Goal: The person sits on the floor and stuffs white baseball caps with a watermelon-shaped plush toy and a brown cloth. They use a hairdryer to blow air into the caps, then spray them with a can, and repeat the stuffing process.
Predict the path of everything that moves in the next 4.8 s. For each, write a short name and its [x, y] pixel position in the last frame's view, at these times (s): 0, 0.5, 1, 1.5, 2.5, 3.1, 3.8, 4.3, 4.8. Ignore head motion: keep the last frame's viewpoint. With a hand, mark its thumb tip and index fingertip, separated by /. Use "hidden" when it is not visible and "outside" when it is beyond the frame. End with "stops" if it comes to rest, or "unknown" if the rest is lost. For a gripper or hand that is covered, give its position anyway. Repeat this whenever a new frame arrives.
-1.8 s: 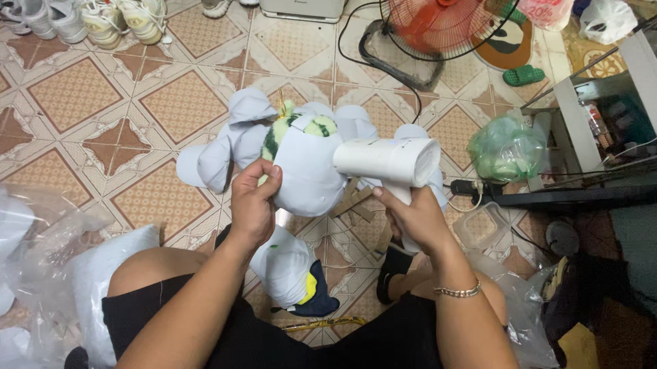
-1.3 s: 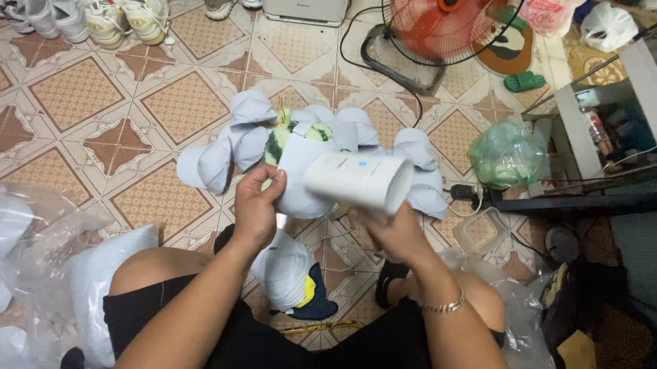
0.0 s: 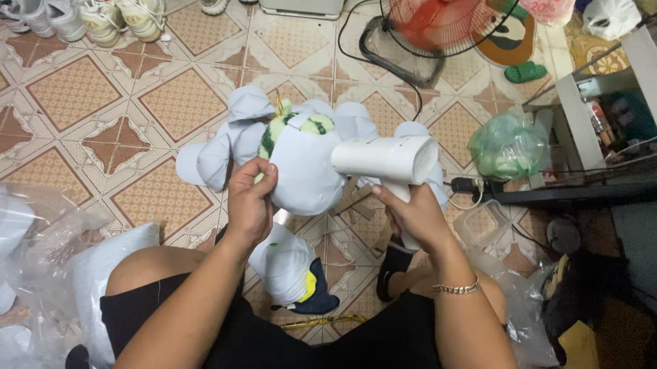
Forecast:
white baseball cap with green sprout logo: [305, 169] [319, 159] [355, 182] [351, 223] [324, 170] [320, 171] [315, 150] stops
white hairdryer: [388, 164] [436, 157] [452, 157] [439, 158] [400, 171] [393, 173] [371, 201] [390, 170] [376, 193]
watermelon plush toy: [287, 135] [293, 117] [319, 157] [299, 218] [283, 180] [288, 182] [292, 192] [295, 188] [290, 190]
green patterned cloth: hidden hidden hidden hidden [299, 137] [305, 145] [308, 157] stops
left hand: [274, 169]/[272, 177] [259, 171]/[262, 173] [275, 186]/[302, 156] [308, 213]/[326, 190] [303, 201]/[288, 161] [307, 207]/[293, 165] [305, 214]/[298, 174] [304, 213]/[296, 171] [302, 214]/[294, 169]
right hand: [369, 200]/[378, 196] [407, 166]/[399, 171] [419, 174]/[410, 175] [408, 180]/[411, 166] [385, 215]/[392, 199] [387, 218]/[391, 205] [386, 227]/[383, 204] [392, 214]/[390, 192] [390, 223]/[386, 196]

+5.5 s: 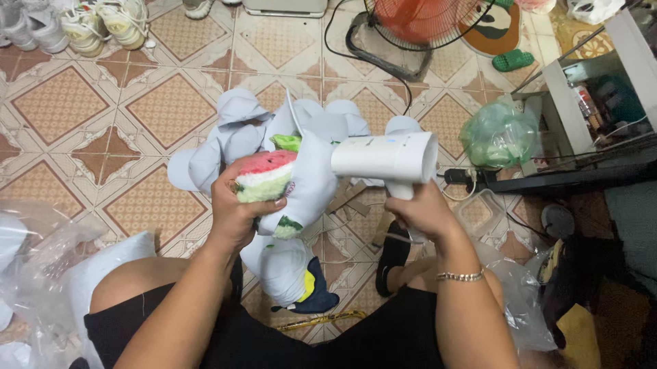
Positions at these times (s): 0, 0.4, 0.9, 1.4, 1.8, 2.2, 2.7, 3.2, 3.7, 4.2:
white baseball cap with green sprout logo: [310, 174] [274, 154] [260, 157] [315, 148] [342, 295] [374, 307] [438, 230] [365, 219] [292, 123] [293, 127]
white hairdryer: [387, 162] [375, 165] [334, 243] hidden hidden hidden hidden hidden [335, 223] [335, 223]
watermelon plush toy: [265, 178] [224, 170] [216, 166] [302, 233] outside outside [300, 271] [354, 256] stops
green patterned cloth: [286, 142] [296, 149] [309, 158] [323, 168] [356, 299] [366, 303] [329, 212] [274, 222] stops
brown patterned cloth: hidden hidden hidden hidden hidden [344, 303] [392, 257] [369, 244] [346, 230] [346, 230]
left hand: [283, 209]/[270, 159] [251, 186]/[230, 146] [238, 165]/[223, 145] [306, 255]/[301, 213] outside/[346, 361] outside/[341, 363] [273, 255]/[267, 235] [337, 257]/[352, 233] [245, 147]/[248, 142] [236, 147]/[244, 146]
right hand: [385, 212]/[387, 195] [370, 195]/[378, 189] [343, 252]/[347, 246] [405, 153]/[372, 150] [375, 281]/[363, 280] [426, 305]/[422, 289] [446, 255]/[448, 244] [373, 260]/[362, 245] [359, 182]/[361, 185] [408, 142]/[428, 134]

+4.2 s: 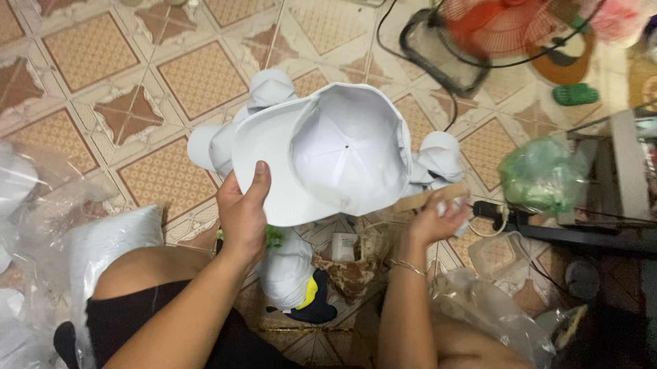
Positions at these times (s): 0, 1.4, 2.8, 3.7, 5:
white baseball cap with green sprout logo: [326, 154] outside outside outside outside
brown cardboard strip: [431, 197] outside hidden hidden hidden
left hand: [262, 165]/[271, 162] outside outside outside outside
right hand: [445, 186]/[469, 182] outside outside outside outside

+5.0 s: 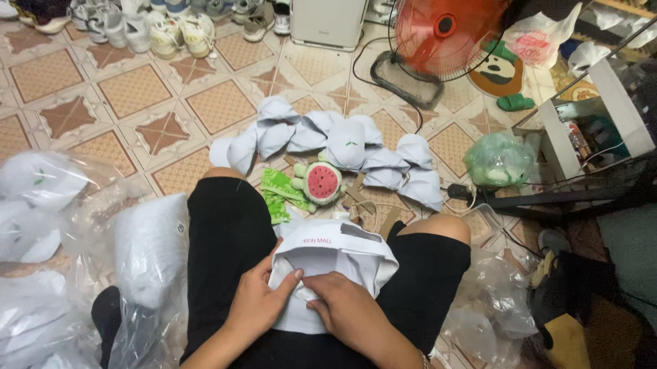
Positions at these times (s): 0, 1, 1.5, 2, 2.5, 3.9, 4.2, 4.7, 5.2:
white baseball cap with green sprout logo: [328, 266] [337, 239] [337, 255] [333, 253] [326, 255] [312, 279] [307, 300] [319, 299] [324, 262]
left hand: [297, 274]/[284, 240] [298, 246]/[297, 230] [302, 258]/[302, 238] [303, 238]/[295, 211] [282, 246]/[301, 225] [280, 243]/[308, 246] [268, 231]/[306, 233] [278, 234]/[306, 242] [267, 270]/[311, 254]
right hand: [308, 306]/[304, 281] [338, 270]/[328, 255] [349, 257]/[372, 239] [361, 250]/[381, 229] [376, 259]/[357, 250] [419, 276]/[416, 262] [370, 257]/[337, 258] [381, 244]/[350, 240] [380, 236]/[353, 226]

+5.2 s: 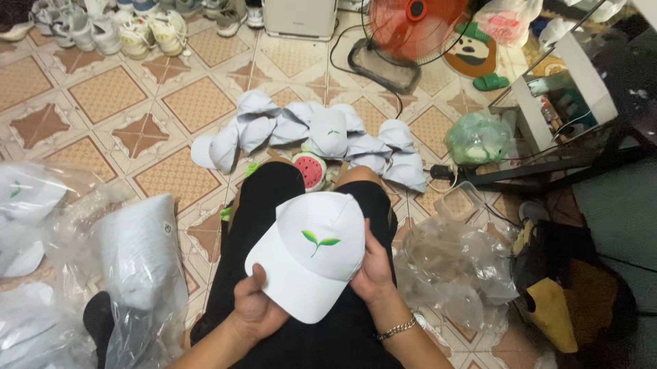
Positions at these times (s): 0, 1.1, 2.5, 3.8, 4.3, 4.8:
white baseball cap with green sprout logo: [311, 251] [266, 226] [237, 220] [235, 218] [245, 215] [253, 219]
silver spray can: hidden hidden [369, 254] [327, 248] [300, 243] [316, 225]
left hand: [253, 262]/[299, 245] [205, 266]/[264, 207] [207, 268]/[244, 214] [174, 274]/[230, 208] [277, 302]/[280, 242] [282, 307]/[285, 250]
right hand: [366, 221]/[339, 213] [432, 254]/[441, 248] [347, 242]/[379, 195] [310, 275]/[314, 228] [290, 262]/[290, 210] [299, 237]/[309, 182]

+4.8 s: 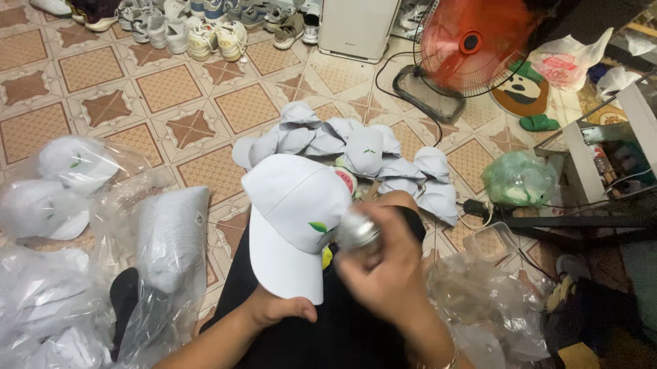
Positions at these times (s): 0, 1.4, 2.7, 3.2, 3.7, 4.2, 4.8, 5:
white baseball cap with green sprout logo: [295, 220] [215, 130] [222, 145] stops
silver spray can: [358, 236] [419, 194] [405, 198] [410, 207] [400, 205] [400, 203] stops
white baseball cap with green sprout logo: hidden [289, 212] [297, 217] [287, 113] [318, 102] [347, 130] [351, 125] [352, 106]
left hand: [311, 311]/[319, 256] [189, 106]/[202, 113] [279, 218]/[287, 217] [268, 117]/[272, 119] [294, 118]/[305, 116] [346, 139]/[356, 139] [336, 119]/[338, 108] [321, 107]/[320, 104]
right hand: [343, 244]/[362, 193] [415, 189]/[442, 161] [404, 199]/[426, 188] [399, 205]/[419, 196] [394, 200]/[423, 190] [358, 126]/[367, 114] [374, 131]/[379, 134] [414, 113]/[417, 107]

